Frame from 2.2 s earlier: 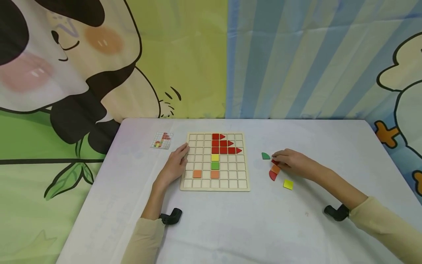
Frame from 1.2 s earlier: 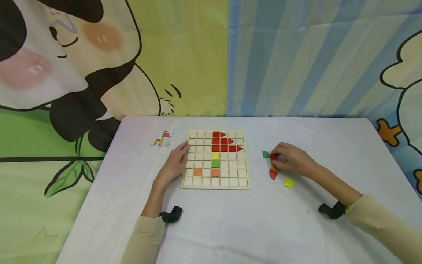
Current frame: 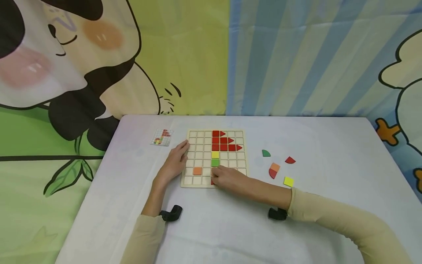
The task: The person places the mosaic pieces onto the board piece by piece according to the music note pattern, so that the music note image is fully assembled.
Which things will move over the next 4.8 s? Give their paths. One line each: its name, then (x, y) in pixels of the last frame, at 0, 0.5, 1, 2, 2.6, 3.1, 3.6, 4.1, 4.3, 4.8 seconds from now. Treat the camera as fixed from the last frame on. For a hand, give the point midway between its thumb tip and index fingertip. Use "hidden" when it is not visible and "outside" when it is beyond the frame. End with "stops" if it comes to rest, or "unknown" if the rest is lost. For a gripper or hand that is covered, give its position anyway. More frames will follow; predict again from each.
green quarter-circle piece: (266, 153) (266, 153) (266, 153) (266, 153) (264, 150) (242, 161) (224, 165) stops
right hand: (215, 183) (220, 193) (260, 189) (264, 157) (260, 155) (239, 164) (222, 170) stops

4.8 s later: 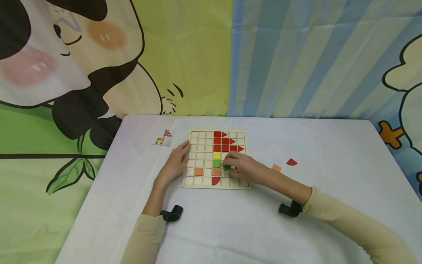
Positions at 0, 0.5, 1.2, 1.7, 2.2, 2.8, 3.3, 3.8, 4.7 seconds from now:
green quarter-circle piece: (227, 167) (228, 168) (212, 175) (198, 183) stops
right hand: (223, 171) (222, 173) (208, 180) (198, 191) (199, 187) (197, 186) (223, 191) (291, 161) (278, 176)

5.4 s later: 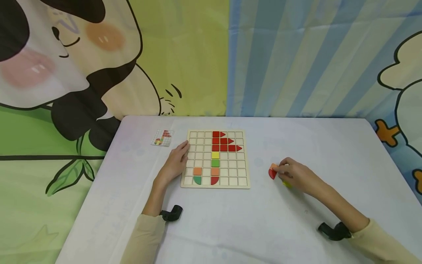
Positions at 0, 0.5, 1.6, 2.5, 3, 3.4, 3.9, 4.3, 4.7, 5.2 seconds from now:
yellow square piece: (288, 183) (288, 183) (254, 180) (204, 181) stops
right hand: (276, 176) (282, 177) (256, 185) (208, 186) (208, 184) (207, 185) (227, 181) (228, 180) (219, 167) (215, 155)

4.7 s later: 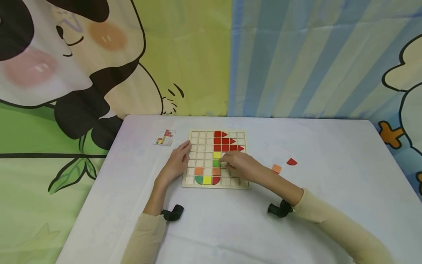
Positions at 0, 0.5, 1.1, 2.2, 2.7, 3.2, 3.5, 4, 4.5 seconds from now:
yellow square piece: (217, 155) (217, 155) (216, 156) (216, 156) (215, 155) (207, 172) stops
right hand: (220, 167) (216, 155) (213, 159) (215, 158) (214, 159) (206, 175) (211, 178) (240, 175) (277, 173)

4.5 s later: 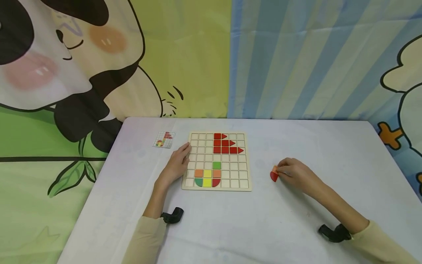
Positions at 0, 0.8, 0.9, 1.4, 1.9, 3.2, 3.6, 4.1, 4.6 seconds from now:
orange square piece: (276, 169) (275, 159) (266, 157) (219, 158) stops
right hand: (277, 175) (273, 165) (264, 162) (218, 161) (218, 163) (285, 168) (288, 171) (287, 165) (286, 162)

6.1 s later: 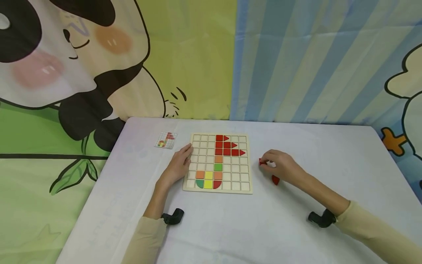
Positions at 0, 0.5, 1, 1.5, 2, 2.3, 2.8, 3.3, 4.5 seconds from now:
red quarter-circle piece: (262, 161) (212, 166) (208, 168) (208, 167) (209, 167) (209, 167) (209, 167) (209, 167) hidden
red quarter-circle piece: (276, 180) (276, 180) (276, 180) (276, 180) (275, 180) (275, 180) (274, 179) (272, 179) (206, 168)
right hand: (260, 168) (208, 172) (205, 171) (206, 172) (261, 179) (273, 184) (276, 188) (275, 187) (207, 172)

